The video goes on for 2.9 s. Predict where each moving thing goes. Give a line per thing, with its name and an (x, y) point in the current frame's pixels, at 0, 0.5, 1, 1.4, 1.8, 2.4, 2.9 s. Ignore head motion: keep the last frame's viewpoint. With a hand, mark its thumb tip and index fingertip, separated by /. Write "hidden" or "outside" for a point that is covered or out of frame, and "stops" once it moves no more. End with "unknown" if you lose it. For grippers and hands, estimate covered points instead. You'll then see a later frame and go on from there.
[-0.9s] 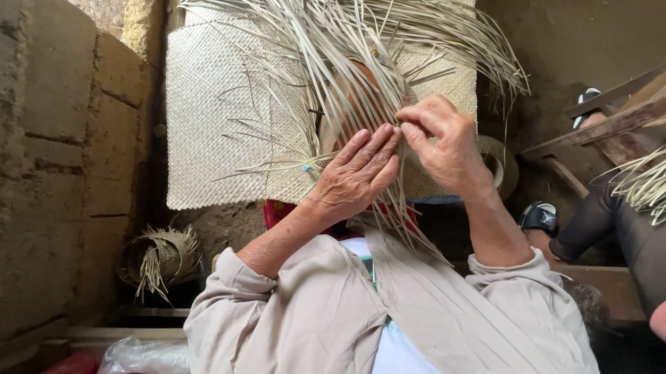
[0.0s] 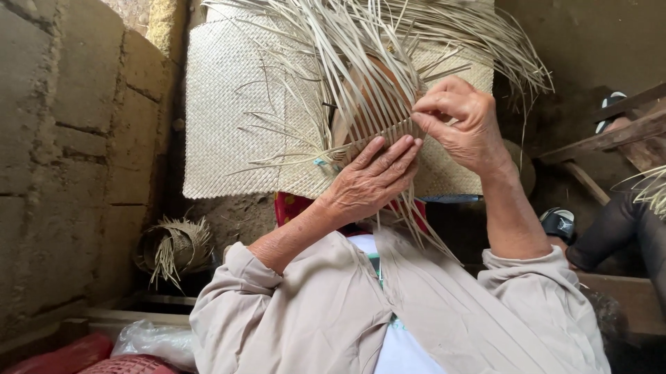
thin dried palm weaving strip: hidden hidden (432, 100) (403, 118) (331, 133) (358, 127) (375, 132)
left hand: (410, 178)/(422, 160) (399, 158)/(430, 157) (419, 119)/(420, 116) (378, 130)/(375, 128) (257, 156)/(256, 153) (328, 129)/(321, 119) (347, 142)/(335, 151)
right hand: (409, 112)/(411, 109) (387, 176)/(389, 159) (402, 136)/(441, 94) (399, 139)/(425, 102) (397, 141)/(405, 115) (396, 140)/(397, 116) (400, 143)/(429, 97)

